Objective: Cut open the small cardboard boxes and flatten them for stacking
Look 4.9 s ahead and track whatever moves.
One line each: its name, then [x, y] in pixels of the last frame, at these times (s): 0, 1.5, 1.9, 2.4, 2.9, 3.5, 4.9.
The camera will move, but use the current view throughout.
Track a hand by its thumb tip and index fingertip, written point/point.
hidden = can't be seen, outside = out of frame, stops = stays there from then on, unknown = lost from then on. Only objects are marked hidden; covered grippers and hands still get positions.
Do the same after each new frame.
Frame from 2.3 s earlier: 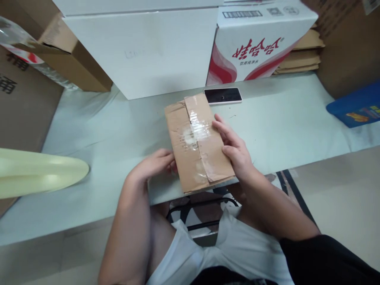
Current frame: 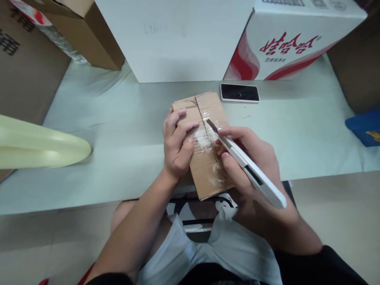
white utility knife: [248, 166] [250, 168] [247, 171] [259, 185] [260, 191] [255, 185] [268, 192]
right hand: [221, 155]/[216, 137] [222, 153]/[214, 145] [220, 157]/[211, 151] [226, 163]/[222, 160] [229, 169]/[224, 166] [225, 164]/[219, 158] [228, 171]/[225, 171]

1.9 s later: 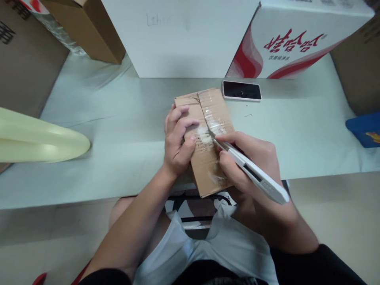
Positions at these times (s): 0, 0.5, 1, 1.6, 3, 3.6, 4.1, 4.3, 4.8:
white utility knife: [251, 169] [262, 183] [263, 188] [258, 182] [271, 190] [303, 206] [318, 205] [321, 203] [319, 187]
right hand: [222, 154]/[213, 148] [229, 161]/[225, 157] [231, 166]/[227, 163] [227, 161]/[221, 155] [230, 168]/[228, 168] [242, 173]/[233, 171] [236, 182]/[244, 190] [242, 179]/[251, 192] [334, 183]/[263, 172]

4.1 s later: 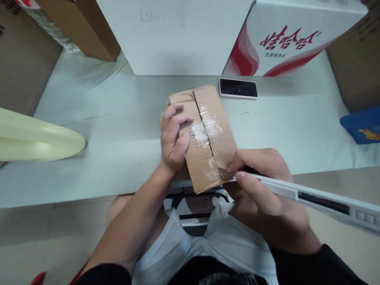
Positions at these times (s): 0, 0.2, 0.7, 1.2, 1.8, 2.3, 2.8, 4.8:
small brown cardboard box with clear tape: [202, 139] [202, 139] [204, 139] [204, 138] [187, 125] [202, 121] [212, 118] [194, 142]
white utility knife: [306, 197] [308, 196] [305, 179] [245, 164] [234, 137] [229, 142] stops
left hand: [188, 137]/[192, 122] [188, 135]/[192, 122] [187, 137]/[191, 122] [188, 137]/[192, 123] [157, 124]/[156, 111] unknown
right hand: [229, 177]/[237, 186] [235, 174]/[244, 187] [317, 174]/[254, 166] [219, 145]/[220, 139] [229, 131]/[228, 125] [225, 141]/[216, 136] unknown

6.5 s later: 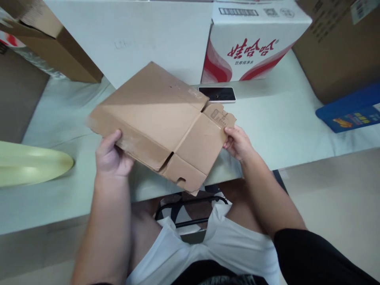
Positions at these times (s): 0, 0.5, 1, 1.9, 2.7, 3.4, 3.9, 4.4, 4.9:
small brown cardboard box with clear tape: [163, 127] [243, 87] [263, 78] [288, 67] stops
small brown cardboard box with torn seam: [59, 46] [59, 46] [59, 46] [59, 46] [47, 56] [150, 149] [152, 160] [159, 143] [164, 140]
left hand: [116, 126]/[114, 116] [115, 123]/[127, 119] [127, 127]/[137, 130] [85, 132]/[101, 133] [21, 137]/[49, 143] [33, 134]/[64, 108] [111, 134]/[122, 133] [84, 145]/[91, 151] [92, 141]/[100, 147]
right hand: [222, 129]/[223, 134] [280, 135]/[281, 136] unknown

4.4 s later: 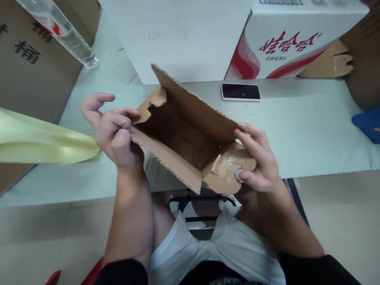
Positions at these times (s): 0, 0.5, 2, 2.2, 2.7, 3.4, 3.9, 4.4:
small brown cardboard box with torn seam: [190, 135] [192, 132] [178, 121] [178, 105] [208, 119] [196, 128] [198, 129] [199, 129]
left hand: [127, 128]/[127, 136] [134, 125]/[133, 133] [141, 114]/[148, 106] [121, 110]/[133, 104] [187, 138]/[187, 152] [192, 144]/[193, 125] [188, 143]/[190, 125] [189, 142]/[190, 125]
right hand: [237, 179]/[233, 133] [249, 163]/[239, 124] [231, 135]/[223, 126] [237, 152]/[233, 118] [231, 160]/[231, 133] [216, 164]/[209, 149] [238, 139]/[233, 134] [230, 149]/[229, 136]

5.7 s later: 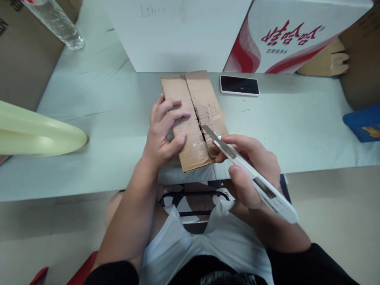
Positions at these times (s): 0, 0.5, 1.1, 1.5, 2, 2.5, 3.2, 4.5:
small brown cardboard box with torn seam: [194, 119] [195, 120] [194, 119] [194, 119] [194, 119] [194, 119] [196, 119] [207, 111]
white utility knife: [252, 176] [259, 181] [262, 179] [264, 179] [272, 177] [276, 177] [305, 193] [271, 150]
left hand: [188, 134]/[190, 117] [187, 137]/[190, 116] [187, 137]/[189, 116] [187, 136]/[190, 116] [187, 137]/[188, 116] [186, 136]/[189, 116] [185, 135]/[188, 115] [197, 150]/[207, 151]
right hand: [225, 166]/[218, 147] [222, 160]/[226, 160] [222, 161]/[227, 160] [224, 160]/[229, 161] [228, 160]/[235, 163] [232, 162]/[239, 166] [241, 174]/[249, 181] [233, 143]/[244, 133]

